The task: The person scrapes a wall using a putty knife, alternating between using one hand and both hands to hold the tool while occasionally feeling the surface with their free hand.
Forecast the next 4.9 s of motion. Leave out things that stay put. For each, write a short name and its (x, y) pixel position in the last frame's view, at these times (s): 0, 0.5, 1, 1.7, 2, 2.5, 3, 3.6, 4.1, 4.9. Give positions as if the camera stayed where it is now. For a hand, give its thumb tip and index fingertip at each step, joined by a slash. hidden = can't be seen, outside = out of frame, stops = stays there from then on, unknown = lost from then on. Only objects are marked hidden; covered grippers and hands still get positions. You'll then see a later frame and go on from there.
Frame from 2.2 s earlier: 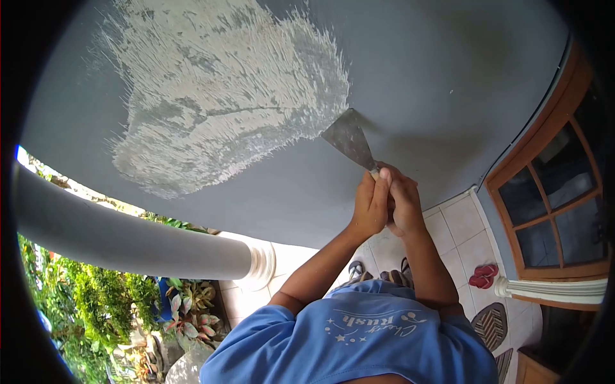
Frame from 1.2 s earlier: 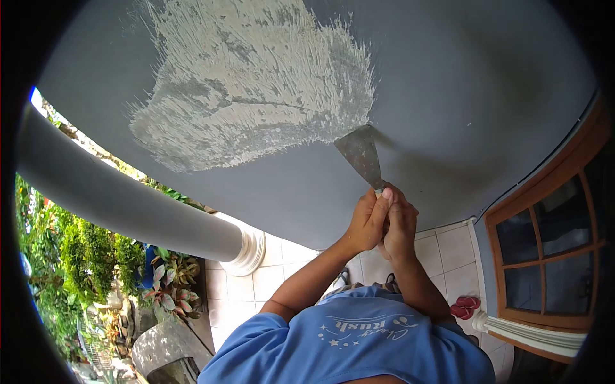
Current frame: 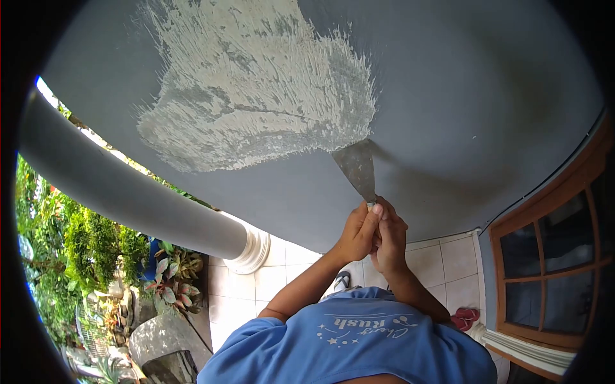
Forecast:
metal putty knife with wooden handle: (363, 182) (363, 183) (382, 177) (363, 150) (366, 181) (361, 167) (357, 183) (359, 181) stops
left hand: (375, 205)/(385, 215) (379, 207)/(390, 218) (405, 202)/(411, 212) (375, 175)/(390, 187) (375, 204)/(387, 217) (383, 204)/(387, 202) (373, 215)/(378, 219) (376, 209)/(381, 213) (376, 205)/(381, 212) (376, 201)/(382, 209)
right hand: (386, 208)/(368, 201) (387, 210)/(371, 197) (417, 200)/(392, 190) (394, 186)/(368, 178) (389, 210)/(370, 199) (386, 197)/(365, 190) (381, 216)/(358, 206) (385, 214)/(362, 210) (387, 207)/(364, 203) (390, 205)/(367, 208)

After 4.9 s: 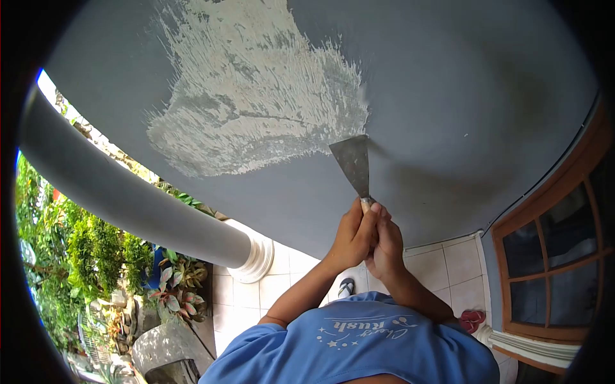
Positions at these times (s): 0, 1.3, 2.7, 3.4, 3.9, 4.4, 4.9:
metal putty knife with wooden handle: (359, 179) (362, 148) (355, 169) (361, 168) (363, 176) (364, 177) (363, 171)
left hand: (373, 199)/(379, 207) (370, 175)/(371, 188) (368, 195)/(367, 204) (374, 192)/(385, 203) (377, 199)/(387, 207) (378, 198)/(390, 208) (378, 194)/(386, 202)
right hand: (387, 203)/(365, 206) (374, 194)/(356, 189) (377, 208)/(358, 207) (385, 202)/(367, 191) (387, 202)/(373, 192) (391, 204)/(373, 198) (391, 196)/(370, 189)

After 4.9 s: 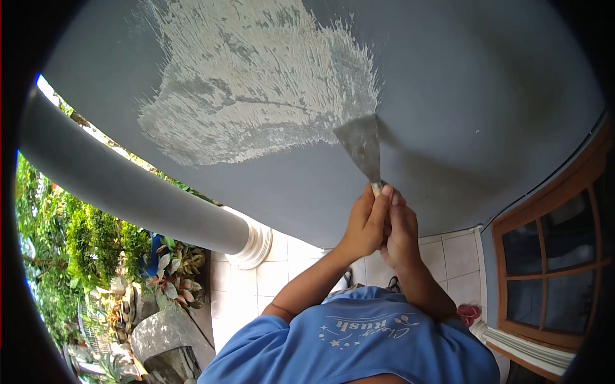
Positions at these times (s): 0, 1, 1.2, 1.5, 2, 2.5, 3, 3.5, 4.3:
metal putty knife with wooden handle: (369, 163) (362, 170) (372, 145) (357, 173) (354, 171) (368, 157) (371, 127) (372, 154) (374, 145)
left hand: (384, 188)/(391, 197) (373, 195)/(377, 205) (382, 175)/(379, 185) (371, 196)/(366, 202) (370, 197)/(371, 201) (381, 181)/(390, 194) (389, 153)/(402, 172) (392, 176)/(397, 191) (393, 171)/(402, 191)
right hand: (398, 192)/(376, 183) (381, 208)/(359, 197) (383, 194)/(365, 183) (371, 216)/(356, 209) (375, 204)/(356, 207) (393, 190)/(370, 186) (399, 172)/(372, 164) (403, 191)/(377, 178) (410, 184)/(381, 191)

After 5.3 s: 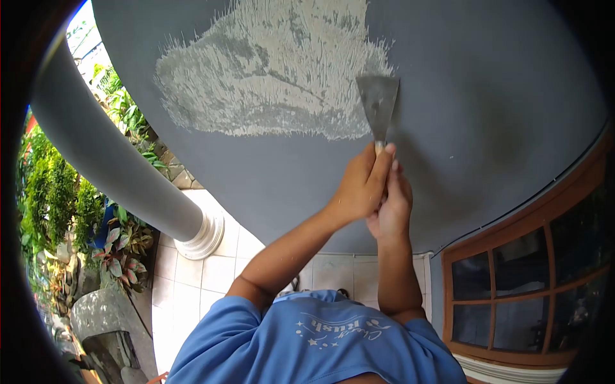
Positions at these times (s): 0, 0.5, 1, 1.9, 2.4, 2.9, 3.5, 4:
metal putty knife with wooden handle: (380, 123) (387, 145) (374, 154) (373, 152) (381, 154) (362, 151) (379, 136) (365, 129)
left hand: (390, 145)/(393, 167) (406, 169)/(405, 188) (388, 176)/(389, 188) (388, 165)/(383, 186) (397, 169)/(396, 178) (379, 165)/(375, 179) (393, 150)/(389, 167) (380, 144)/(376, 165)
right hand: (400, 162)/(378, 167) (415, 185)/(388, 179) (403, 190)/(377, 199) (452, 45)/(471, 7) unknown

